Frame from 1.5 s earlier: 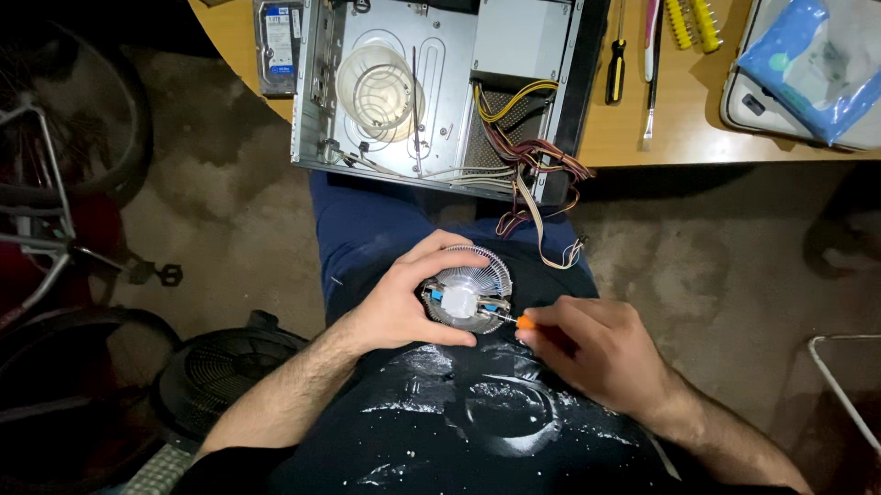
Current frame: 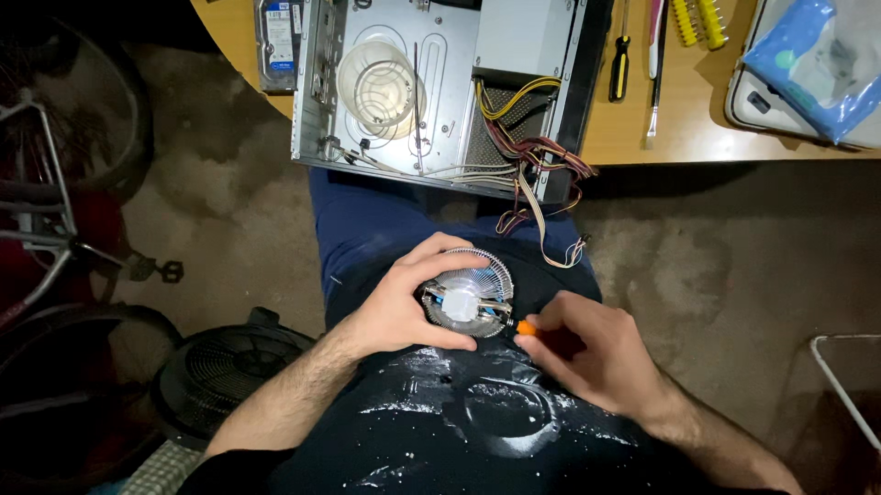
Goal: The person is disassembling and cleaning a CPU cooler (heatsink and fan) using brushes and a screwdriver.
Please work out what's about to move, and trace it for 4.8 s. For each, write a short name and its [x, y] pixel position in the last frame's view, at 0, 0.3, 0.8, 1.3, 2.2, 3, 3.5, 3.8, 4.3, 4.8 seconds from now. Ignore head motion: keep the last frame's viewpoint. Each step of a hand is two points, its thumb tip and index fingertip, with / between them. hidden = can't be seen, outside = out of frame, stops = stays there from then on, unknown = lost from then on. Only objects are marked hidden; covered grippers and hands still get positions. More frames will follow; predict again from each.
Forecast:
round CPU cooler with blue fan: [467, 293] [466, 294] [455, 268] [468, 273] [484, 268] [462, 271] [457, 266] [472, 281] [485, 276] [486, 271]
orange-handled screwdriver: [526, 327] [525, 328] [536, 305] [548, 266] [539, 284] [613, 310] [593, 322] [587, 295] [583, 288] [583, 287]
left hand: [476, 347]/[485, 265] [477, 348]/[488, 267] [473, 319]/[450, 226] [488, 322]/[468, 233] [492, 326]/[474, 210] [470, 340]/[453, 209] [450, 339]/[452, 204] [482, 347]/[460, 225] [489, 337]/[474, 251] [490, 321]/[437, 282]
right hand: [521, 343]/[546, 338] [522, 342]/[542, 338] [547, 295]/[535, 302] [482, 334]/[529, 280] [450, 316]/[525, 288] [520, 281]/[584, 305] [510, 277]/[555, 309] [505, 348]/[563, 300] [490, 330]/[561, 294] [481, 319]/[556, 290]

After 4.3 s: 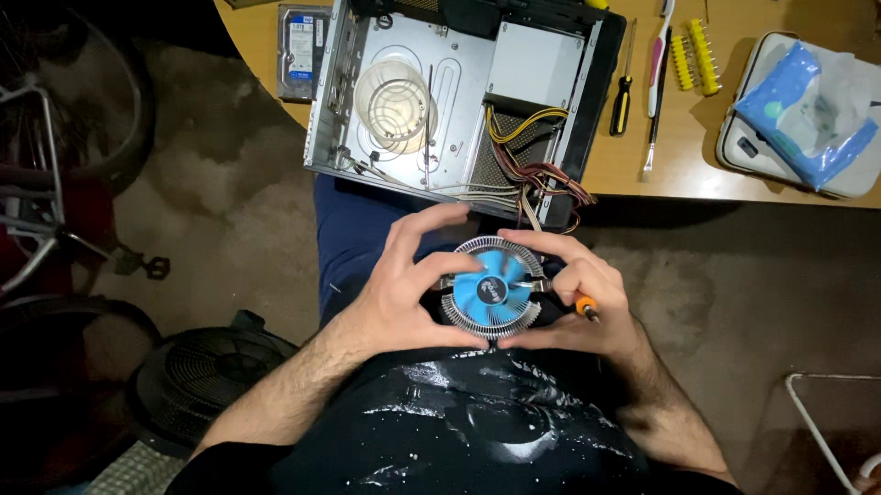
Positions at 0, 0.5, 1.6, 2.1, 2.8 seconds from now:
left hand: [491, 347]/[483, 263] [493, 332]/[446, 291] [492, 346]/[473, 228] [448, 260]/[449, 263] [491, 337]/[467, 214]
right hand: [493, 341]/[564, 309] [485, 329]/[560, 305] [487, 331]/[559, 302] [499, 323]/[563, 301] [479, 338]/[561, 308]

